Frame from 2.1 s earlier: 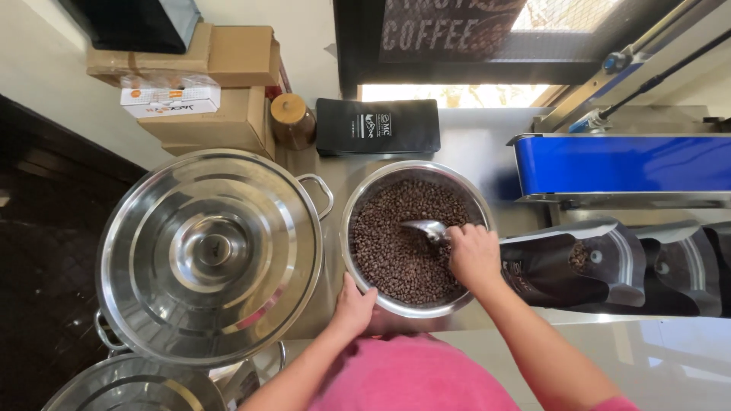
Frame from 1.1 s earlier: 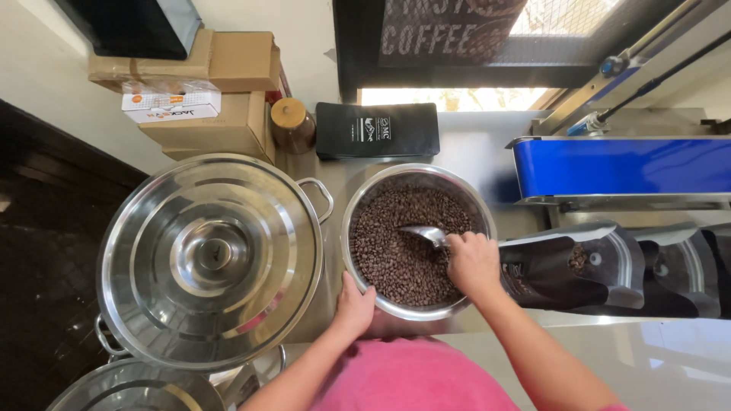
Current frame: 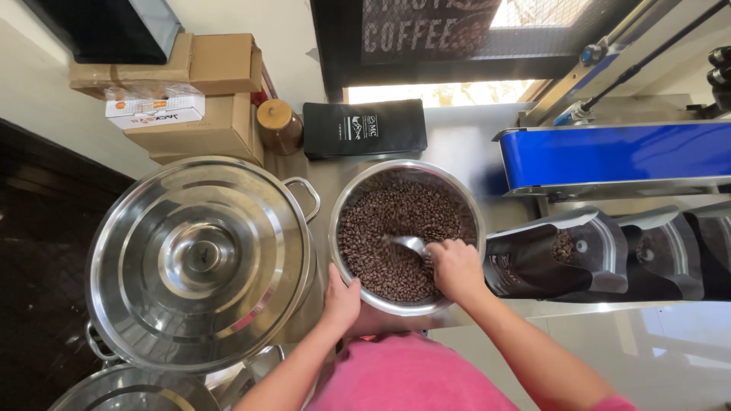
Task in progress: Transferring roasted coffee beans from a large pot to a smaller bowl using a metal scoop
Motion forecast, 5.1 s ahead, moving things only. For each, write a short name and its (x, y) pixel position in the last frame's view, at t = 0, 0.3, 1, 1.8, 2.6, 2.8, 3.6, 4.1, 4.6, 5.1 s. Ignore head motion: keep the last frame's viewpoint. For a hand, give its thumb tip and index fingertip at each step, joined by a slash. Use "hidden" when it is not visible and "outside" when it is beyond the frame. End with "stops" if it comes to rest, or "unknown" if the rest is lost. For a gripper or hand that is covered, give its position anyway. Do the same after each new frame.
metal scoop: (411, 244) (440, 205) (412, 229) (422, 249) (406, 226) (416, 248) (404, 219) (422, 226) (412, 220) (410, 242)
left hand: (355, 279)/(332, 264) (356, 281)/(327, 254) (353, 277)/(329, 249) (363, 280)/(335, 256) (349, 271)/(328, 250) (348, 271)/(328, 249) (347, 270)/(327, 244) (347, 267)/(329, 242) (338, 238)/(331, 224) (340, 249)/(328, 242)
right hand: (439, 258)/(433, 250) (460, 220)/(459, 218) (438, 246)/(431, 237) (448, 249)/(447, 248) (432, 235)/(428, 229) (443, 252)/(441, 250) (431, 223)/(427, 220) (448, 244)/(444, 237) (438, 230)/(437, 227) (437, 262)/(433, 251)

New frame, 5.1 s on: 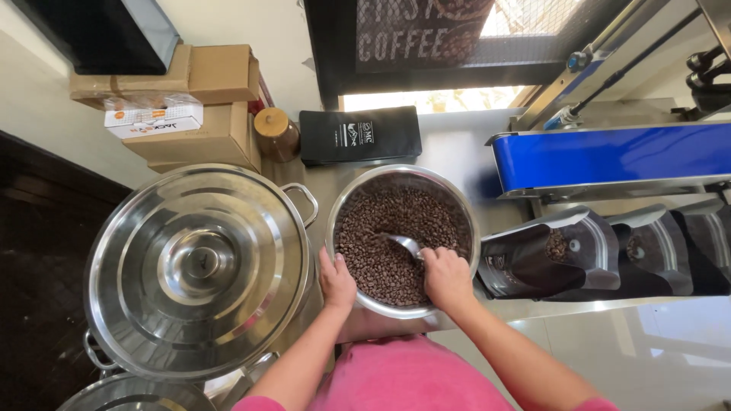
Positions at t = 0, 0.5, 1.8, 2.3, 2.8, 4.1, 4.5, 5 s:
metal scoop: (405, 244) (407, 233) (411, 240) (432, 209) (412, 246) (408, 251) (414, 223) (413, 230)
left hand: (337, 253)/(324, 246) (335, 254)/(328, 252) (337, 271)/(329, 276) (336, 257)/(324, 258) (332, 263)/(328, 263) (326, 250)/(317, 242) (326, 254)/(317, 246) (331, 263)/(319, 256)
right hand: (433, 263)/(428, 253) (433, 243)/(429, 238) (439, 252)/(436, 247) (453, 231)/(450, 225) (440, 257)/(435, 253) (441, 261)/(434, 253) (432, 236)/(429, 232) (438, 250)/(433, 241)

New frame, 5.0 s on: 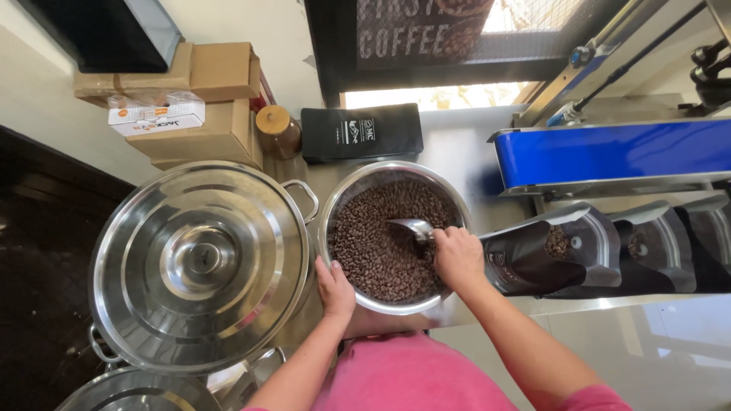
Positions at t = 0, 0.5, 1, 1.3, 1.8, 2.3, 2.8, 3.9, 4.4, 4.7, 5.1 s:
metal scoop: (415, 228) (412, 222) (413, 234) (436, 205) (412, 255) (432, 210) (411, 240) (411, 230) (416, 210) (412, 244) (411, 242)
left hand: (333, 261)/(321, 254) (329, 251)/(320, 249) (338, 267)/(330, 269) (335, 260)/(325, 258) (333, 265)/(329, 268) (331, 249)/(324, 249) (333, 262)/(329, 267) (334, 261)/(328, 265) (331, 239)/(323, 232) (330, 244)/(314, 228) (332, 261)/(316, 248)
right hand: (440, 249)/(434, 239) (435, 237)/(430, 231) (441, 256)/(433, 246) (461, 236)/(456, 228) (442, 264)/(434, 256) (456, 236)/(453, 227) (441, 258)/(436, 249) (437, 255)/(431, 245) (436, 225)/(432, 219) (439, 249)/(439, 247) (439, 253)/(437, 246)

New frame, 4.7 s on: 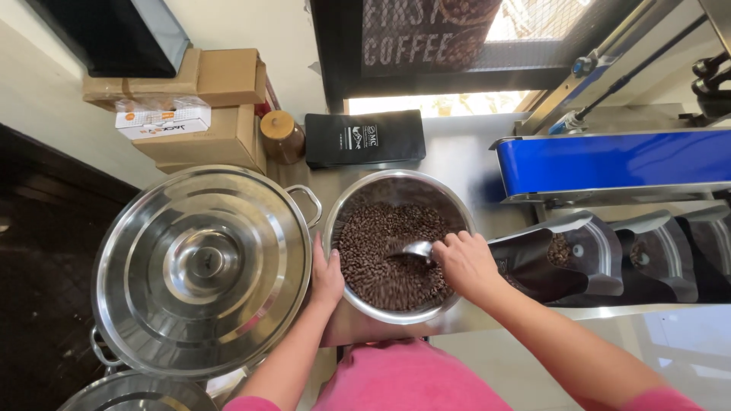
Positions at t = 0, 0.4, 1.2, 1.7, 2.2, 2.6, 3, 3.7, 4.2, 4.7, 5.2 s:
metal scoop: (416, 251) (414, 249) (413, 232) (416, 217) (411, 238) (424, 211) (416, 253) (417, 223) (402, 248) (403, 235) (398, 257)
left hand: (334, 251)/(318, 234) (335, 267)/(319, 254) (339, 266)/(329, 266) (331, 242)/(326, 242) (341, 276)/(338, 274) (329, 251)/(329, 252) (331, 255)/(327, 258) (334, 256)/(338, 259) (347, 289)/(344, 292) (332, 257)/(327, 263) (349, 278)/(334, 278)
right hand: (442, 256)/(443, 255) (443, 261)/(440, 254) (437, 247)/(438, 243) (438, 230)/(438, 226) (442, 258)/(436, 251) (446, 225)/(445, 220) (441, 257)/(444, 257) (436, 234)/(434, 231) (430, 260)/(427, 254) (426, 246)/(426, 242) (428, 267)/(425, 263)

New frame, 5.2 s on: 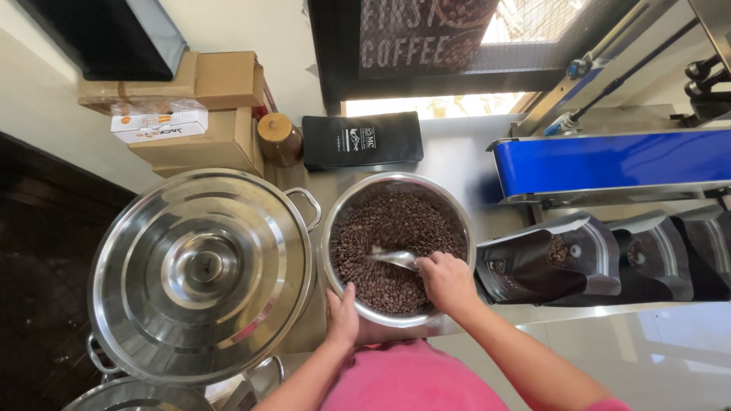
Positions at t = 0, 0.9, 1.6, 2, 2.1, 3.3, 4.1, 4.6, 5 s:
metal scoop: (399, 259) (407, 241) (411, 257) (403, 264) (418, 239) (415, 219) (432, 226) (419, 256) (408, 250)
left hand: (350, 280)/(334, 281) (353, 280)/(353, 284) (336, 266)/(336, 270) (348, 289)/(337, 279) (340, 281)/(329, 273) (327, 254)/(329, 259) (332, 262)/(323, 269) (329, 258)/(323, 265) (335, 267)/(332, 265)
right hand: (429, 269)/(426, 265) (433, 258)/(429, 253) (437, 264)/(438, 263) (432, 268)/(429, 267) (449, 252)/(446, 250) (434, 230)/(434, 229) (458, 245)/(458, 244) (444, 258)/(443, 258) (437, 262)/(434, 258)

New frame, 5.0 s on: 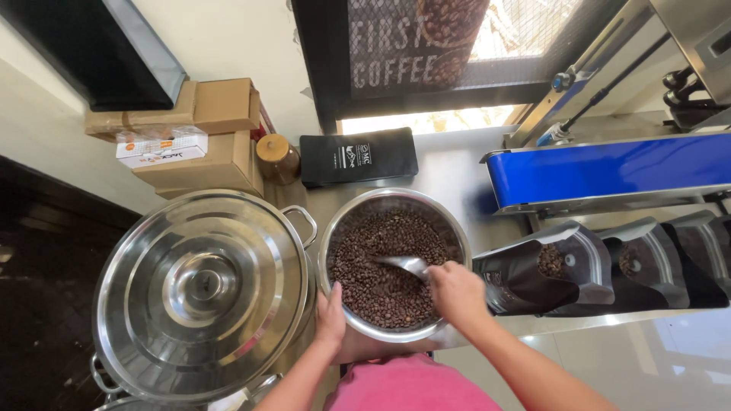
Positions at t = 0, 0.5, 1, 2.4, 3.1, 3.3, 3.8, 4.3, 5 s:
metal scoop: (407, 265) (406, 259) (402, 266) (396, 249) (427, 252) (412, 234) (408, 261) (400, 238) (415, 255)
left hand: (336, 283)/(333, 281) (328, 267)/(326, 267) (334, 281)/(327, 284) (332, 270)/(331, 274) (335, 282)/(332, 286) (332, 272)/(331, 274) (349, 295)/(354, 303) (325, 270)/(329, 274) (339, 294)/(345, 290)
right hand: (436, 277)/(433, 272) (429, 271)/(427, 266) (431, 271)/(429, 272) (419, 258)/(418, 258) (454, 268)/(452, 266) (433, 248)/(433, 250) (432, 275)/(429, 273) (421, 250)/(423, 252) (440, 266)/(435, 262)

